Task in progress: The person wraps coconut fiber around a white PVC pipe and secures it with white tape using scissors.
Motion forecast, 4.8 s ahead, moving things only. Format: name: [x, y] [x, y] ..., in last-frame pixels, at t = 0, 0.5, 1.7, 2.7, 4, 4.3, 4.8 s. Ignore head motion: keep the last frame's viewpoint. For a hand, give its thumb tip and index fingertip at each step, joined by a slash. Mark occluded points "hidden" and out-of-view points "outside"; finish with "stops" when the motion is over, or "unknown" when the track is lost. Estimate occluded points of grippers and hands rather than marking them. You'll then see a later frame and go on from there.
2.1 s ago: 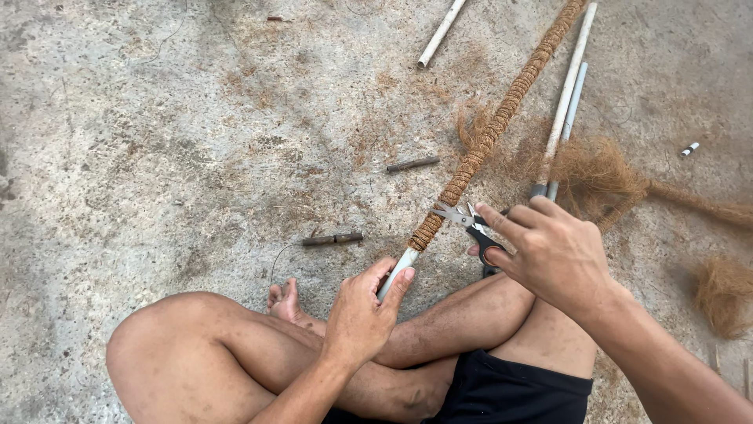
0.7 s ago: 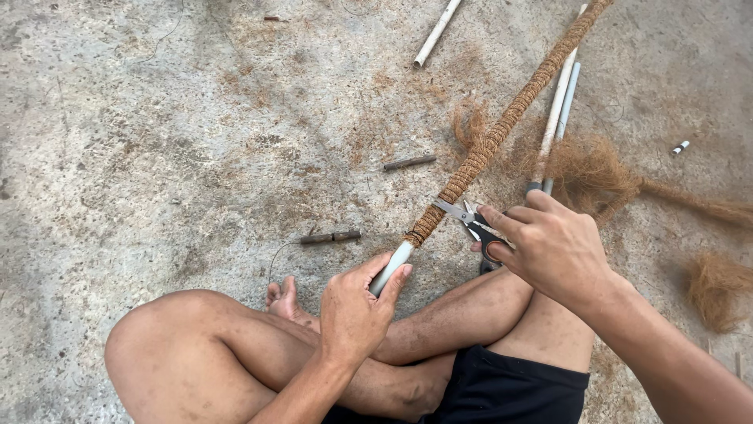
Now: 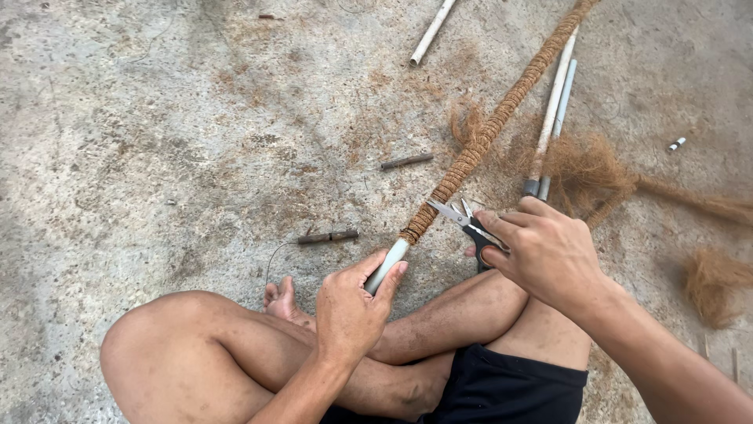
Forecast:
white PVC pipe wrapped in coconut fiber: [484, 140] [489, 144] [483, 142] [465, 143] [455, 152] [451, 153] [446, 153]
black-handled scissors: [472, 225] [475, 229] [469, 222] [461, 226] [445, 236] stops
left hand: [405, 266]/[393, 253] [406, 268]/[392, 250] [405, 264]/[404, 263] [400, 259]/[407, 275] [395, 259]/[408, 280] [392, 258]/[409, 282] [384, 252]/[404, 285]
right hand: [482, 259]/[480, 212] [488, 257]/[484, 216] [475, 245]/[476, 209] [472, 246]/[469, 214] [456, 253]/[446, 220] [463, 257]/[454, 216] [458, 257]/[451, 222]

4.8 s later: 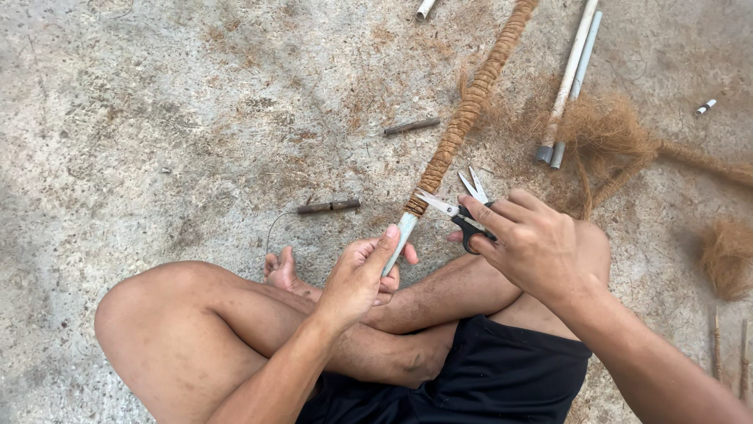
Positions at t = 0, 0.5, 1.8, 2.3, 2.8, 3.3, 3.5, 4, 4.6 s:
white PVC pipe wrapped in coconut fiber: [464, 120] [462, 123] [470, 120] [469, 128] [459, 132] [460, 130] [463, 131] [467, 137] [485, 141]
black-handled scissors: [460, 214] [457, 211] [465, 211] [478, 199] [472, 195] [469, 195] [470, 198] [475, 203] [477, 209]
left hand: [391, 228]/[412, 262] [389, 230]/[408, 269] [404, 238]/[405, 274] [397, 234]/[407, 280] [388, 229]/[399, 278] [388, 228]/[400, 272] [390, 231]/[400, 274] [395, 233]/[402, 277] [421, 252]/[414, 287]
right hand: [472, 235]/[465, 197] [469, 233]/[460, 196] [479, 239]/[472, 196] [489, 228]/[483, 181] [486, 211]/[484, 185] [484, 218]/[476, 175] [487, 218]/[481, 180] [494, 221]/[489, 188] [494, 234]/[495, 198]

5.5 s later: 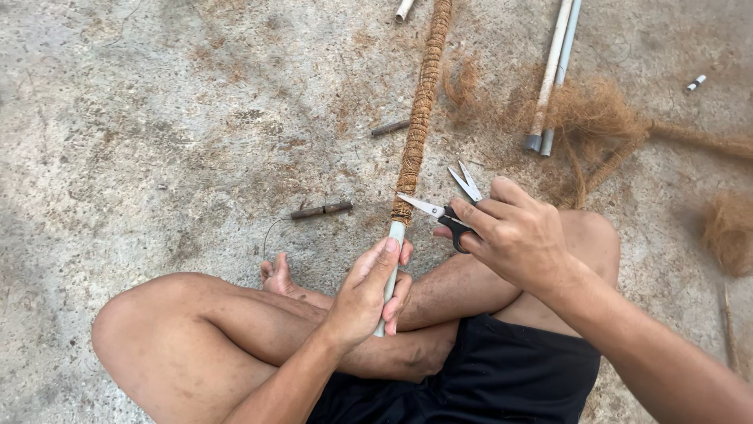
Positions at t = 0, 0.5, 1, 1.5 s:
left hand: [389, 241]/[408, 265] [374, 230]/[412, 256] [382, 228]/[413, 254] [386, 230]/[415, 257]
right hand: [459, 230]/[452, 203] [442, 239]/[451, 200] [454, 236]/[446, 204] [448, 244]/[446, 210]

